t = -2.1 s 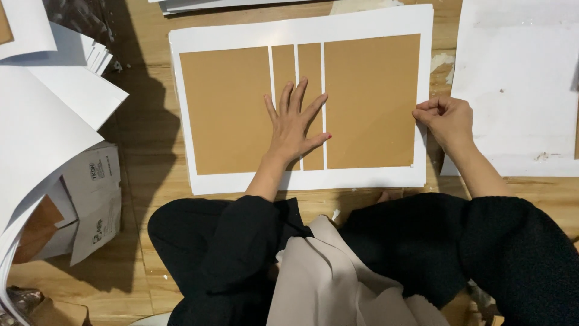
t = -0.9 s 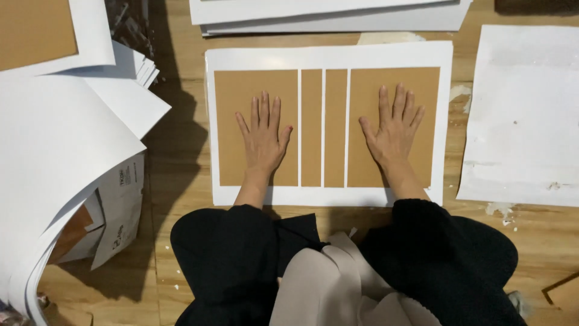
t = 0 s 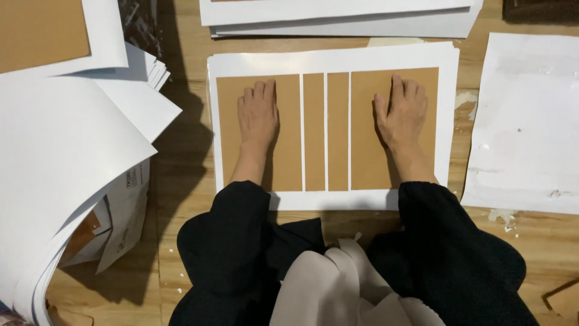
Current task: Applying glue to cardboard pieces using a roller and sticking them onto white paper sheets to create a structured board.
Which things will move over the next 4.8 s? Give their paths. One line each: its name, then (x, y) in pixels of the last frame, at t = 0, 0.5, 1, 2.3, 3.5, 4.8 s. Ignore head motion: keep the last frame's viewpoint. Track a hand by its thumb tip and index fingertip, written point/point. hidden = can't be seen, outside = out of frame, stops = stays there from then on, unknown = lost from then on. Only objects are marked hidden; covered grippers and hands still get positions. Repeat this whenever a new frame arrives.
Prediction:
left hand: (273, 100)/(272, 82) (312, 105)/(308, 81) (350, 121)/(352, 102) (351, 120)/(354, 102) (361, 190)/(360, 144) (358, 189)/(358, 144)
right hand: (372, 94)/(390, 76) (377, 87)/(382, 67) (438, 111)/(444, 108) (435, 116)/(441, 111) (382, 94)/(393, 70) (382, 103)/(392, 74)

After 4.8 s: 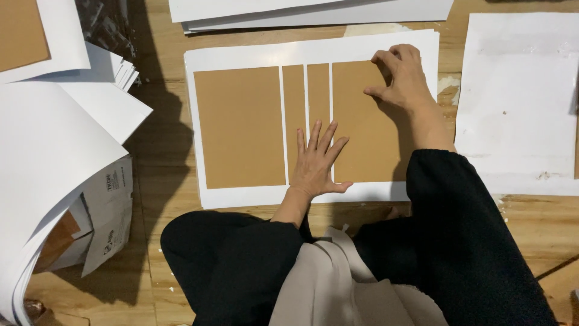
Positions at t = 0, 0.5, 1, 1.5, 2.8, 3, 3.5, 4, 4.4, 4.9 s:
large brown cardboard panel: (375, 121) (375, 116) (381, 110) (380, 112) stops
left hand: (347, 183)/(345, 138) (340, 160)/(338, 126) (340, 142)/(338, 111) (341, 141)/(337, 111) (263, 117)/(241, 89) (315, 96)/(296, 68) (351, 103)/(338, 73) (283, 119)/(262, 92) (268, 134)/(246, 110) (272, 102)/(250, 75)
right hand: (367, 94)/(376, 64) (400, 95)/(421, 65) (406, 130)/(426, 98) (406, 130)/(425, 99) (364, 98)/(394, 67) (364, 97)/(395, 66) (375, 92)/(408, 63) (363, 123)/(401, 94) (340, 138)/(369, 107) (336, 101)/(365, 68)

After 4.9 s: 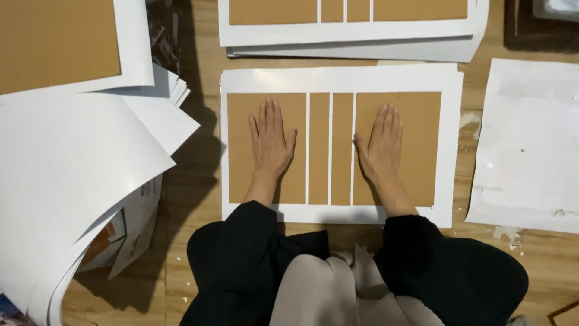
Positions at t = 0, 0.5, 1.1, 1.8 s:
left hand: (294, 130)/(277, 105) (303, 124)/(290, 97) (369, 162)/(362, 132) (340, 206)/(347, 198)
right hand: (355, 134)/(383, 107) (380, 119)/(412, 93) (399, 147)/(437, 133) (366, 227)/(376, 189)

